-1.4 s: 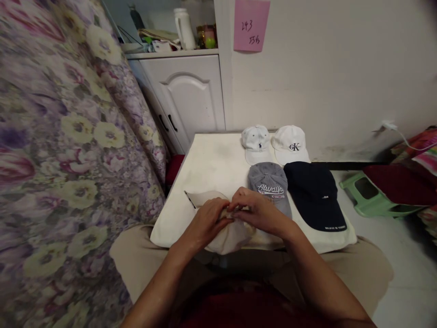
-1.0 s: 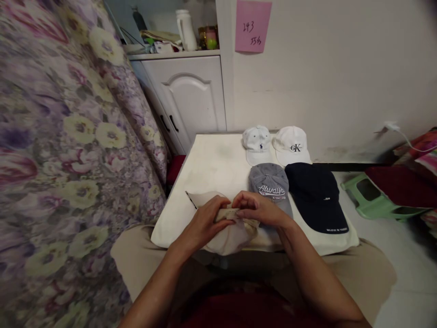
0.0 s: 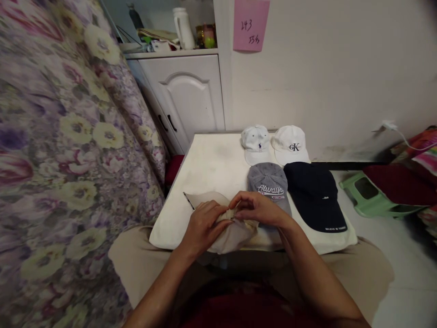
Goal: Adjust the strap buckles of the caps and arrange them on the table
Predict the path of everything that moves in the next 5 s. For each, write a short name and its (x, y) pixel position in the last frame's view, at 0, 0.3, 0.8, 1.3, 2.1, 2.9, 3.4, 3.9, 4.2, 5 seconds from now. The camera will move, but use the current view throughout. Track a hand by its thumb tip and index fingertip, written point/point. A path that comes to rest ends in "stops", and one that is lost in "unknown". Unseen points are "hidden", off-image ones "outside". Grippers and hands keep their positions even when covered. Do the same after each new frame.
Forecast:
right hand: (235, 219)/(231, 209) (233, 219)/(231, 210) (231, 221)/(230, 213) (234, 209)/(233, 211) (232, 208)/(235, 210) (234, 208)/(236, 209) (234, 209)/(229, 208) (232, 210)/(232, 211) stops

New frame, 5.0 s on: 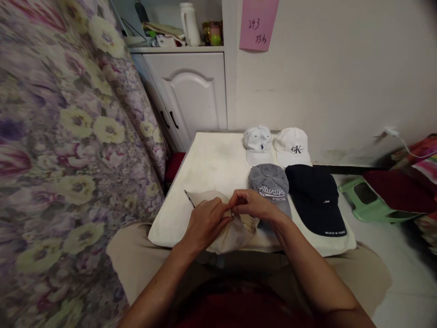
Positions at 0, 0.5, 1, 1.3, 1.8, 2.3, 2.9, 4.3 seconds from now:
beige baseball cap: (227, 226) (225, 227) (222, 228) (223, 227) (224, 228) (223, 228) (220, 228) (201, 238)
left hand: (232, 216)/(228, 210) (228, 215)/(225, 207) (225, 217)/(222, 210) (225, 216)/(223, 210) (223, 211)/(221, 216) (222, 208)/(216, 219) (218, 207)/(213, 218) (198, 219)/(189, 232)
right hand: (233, 213)/(233, 209) (232, 213)/(227, 206) (225, 215)/(226, 208) (226, 213)/(226, 208) (226, 215)/(226, 210) (225, 216)/(225, 211) (223, 216)/(224, 210) (212, 210)/(218, 212)

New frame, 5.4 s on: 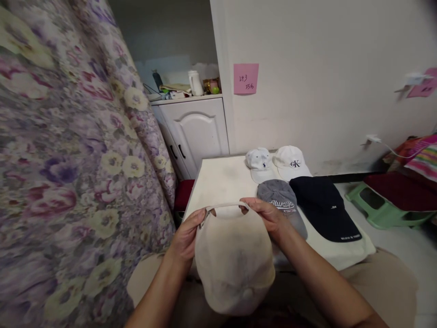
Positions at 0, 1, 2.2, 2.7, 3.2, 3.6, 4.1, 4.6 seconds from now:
beige baseball cap: (234, 258) (228, 230) (222, 232) (222, 232) (224, 232) (219, 231) (212, 236) (217, 230)
left hand: (210, 214)/(213, 214) (206, 204)/(213, 201) (198, 201)/(208, 196) (201, 204)/(209, 200) (201, 204)/(207, 203) (198, 203)/(206, 200) (192, 203)/(200, 198) (194, 201)/(208, 197)
right hand: (250, 210)/(243, 206) (241, 197)/(240, 199) unknown

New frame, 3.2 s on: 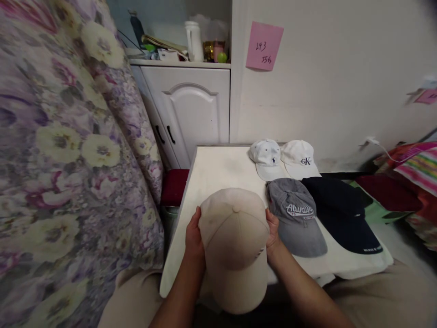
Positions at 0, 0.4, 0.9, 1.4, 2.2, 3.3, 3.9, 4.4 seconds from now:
beige baseball cap: (235, 246) (228, 243) (220, 253) (227, 245) (229, 208) (232, 174) stops
left hand: (203, 207)/(211, 206) (198, 206)/(209, 201) (190, 205)/(200, 198) (193, 203)/(211, 198) (193, 205)/(207, 199) (208, 210)/(210, 208) (216, 210)/(216, 208) (219, 204)/(218, 201)

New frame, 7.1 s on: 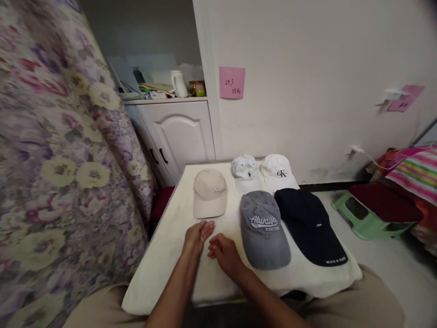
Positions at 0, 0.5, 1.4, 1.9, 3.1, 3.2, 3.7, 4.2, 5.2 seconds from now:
left hand: (206, 222)/(207, 224) (210, 253)/(214, 239) (187, 245)/(180, 233) (180, 226)/(174, 218) (181, 223)/(174, 215) (181, 223)/(174, 215) (181, 223)/(174, 216) stops
right hand: (213, 248)/(211, 248) (218, 268)/(212, 271) (220, 272)/(215, 275) (220, 272)/(214, 275) (227, 281)/(220, 280) (227, 281)/(219, 281) (227, 281)/(219, 283) stops

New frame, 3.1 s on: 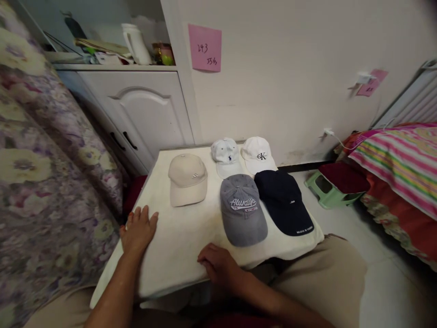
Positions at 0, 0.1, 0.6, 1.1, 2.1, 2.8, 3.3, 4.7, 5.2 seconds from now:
left hand: (154, 214)/(146, 207) (154, 214)/(146, 207) (154, 214)/(146, 208) (155, 216)/(146, 209) (157, 216)/(143, 210) (142, 246)/(129, 237) (134, 252)/(125, 244) (201, 236)/(204, 224) (201, 236)/(204, 225)

